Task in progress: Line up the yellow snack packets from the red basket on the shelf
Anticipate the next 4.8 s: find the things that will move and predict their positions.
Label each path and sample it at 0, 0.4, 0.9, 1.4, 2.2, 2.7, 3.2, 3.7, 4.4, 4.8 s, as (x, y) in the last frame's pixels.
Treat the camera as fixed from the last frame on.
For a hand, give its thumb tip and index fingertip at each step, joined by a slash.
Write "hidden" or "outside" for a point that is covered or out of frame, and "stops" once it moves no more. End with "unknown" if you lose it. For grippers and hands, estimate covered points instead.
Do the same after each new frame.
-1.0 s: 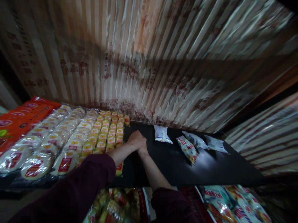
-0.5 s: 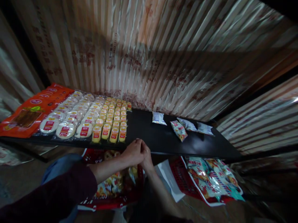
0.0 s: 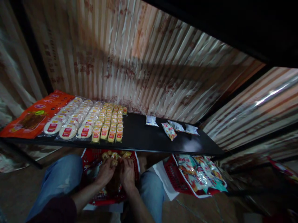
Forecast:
yellow snack packet with red label: hidden hidden (118, 166) (117, 167) (115, 164) (116, 164) (117, 169) (118, 166) (120, 163) (124, 161)
left hand: (113, 166)/(113, 159) (110, 169)/(114, 160) (114, 166)/(113, 166) (115, 166)/(112, 167) (109, 163)/(108, 165) (109, 159)/(111, 164) (115, 165)/(116, 164) (116, 166)/(115, 164) (119, 165)/(116, 164) (122, 164)/(119, 162)
right hand: (125, 167)/(122, 158) (124, 172)/(120, 163) (125, 163)/(125, 158) (125, 164)/(125, 159) (121, 167)/(120, 160) (123, 162)/(120, 165) (124, 162)/(121, 164) (123, 165)/(124, 161) (125, 164)/(124, 163) (128, 163)/(127, 163)

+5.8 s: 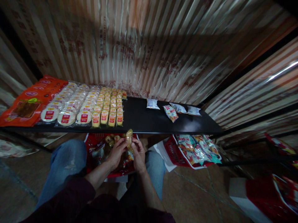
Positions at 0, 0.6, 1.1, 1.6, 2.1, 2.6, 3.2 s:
yellow snack packet with red label: (129, 139) (131, 136) (130, 136) (132, 135) (135, 133) (139, 134) (141, 123)
left hand: (129, 142)/(129, 140) (130, 140)/(130, 137) (129, 140)/(129, 136) (131, 139)/(132, 135) (134, 135)/(132, 135) (138, 137)/(136, 137) (139, 132)/(139, 126)
right hand: (132, 144)/(132, 142) (131, 145)/(136, 138) (133, 145)/(133, 140) (134, 145)/(135, 139) (136, 144)/(137, 139) (137, 143)/(139, 139) (141, 131)/(141, 128)

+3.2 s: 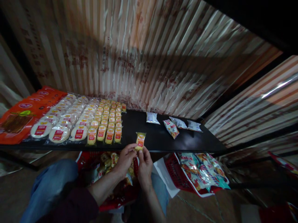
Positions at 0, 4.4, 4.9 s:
yellow snack packet with red label: (140, 141) (124, 112) (124, 112)

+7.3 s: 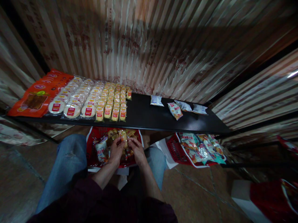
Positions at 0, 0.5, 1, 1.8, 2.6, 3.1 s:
yellow snack packet with red label: (124, 139) (123, 142) (122, 144) (122, 142) (126, 137) (133, 133)
left hand: (125, 141)/(123, 138) (122, 142)/(122, 140) (120, 144)/(121, 142) (120, 143)/(120, 142) (124, 143)/(124, 140) (129, 142)/(131, 137)
right hand: (129, 141)/(127, 141) (129, 141)/(127, 140) (131, 140)/(128, 138) (127, 141)/(124, 141) (127, 142)/(126, 139) (134, 138)/(134, 133)

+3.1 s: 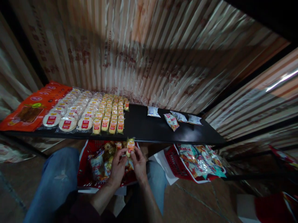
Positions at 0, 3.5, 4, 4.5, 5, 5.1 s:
yellow snack packet with red label: (131, 147) (128, 109) stops
left hand: (127, 157)/(128, 151) (134, 113)/(131, 110) (135, 112)/(129, 110) (134, 112)/(130, 110) (137, 118)/(137, 116) (137, 120)/(137, 118)
right hand: (132, 152)/(132, 147) (133, 113)/(132, 109) (131, 110)/(130, 105) (132, 111)/(131, 106) (136, 117)/(134, 114) (136, 120)/(134, 116)

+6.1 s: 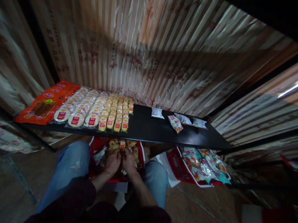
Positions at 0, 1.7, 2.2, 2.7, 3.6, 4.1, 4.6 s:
yellow snack packet with red label: hidden hidden (122, 149) (122, 151) (127, 150) stops
left hand: (118, 154)/(121, 150) (116, 147)/(120, 147) (118, 144)/(119, 144) (118, 147)/(119, 145) (127, 146)/(126, 142) (128, 146)/(127, 146) (126, 145)/(125, 146)
right hand: (125, 156)/(121, 149) (125, 153)/(124, 146) (127, 154)/(127, 148) unknown

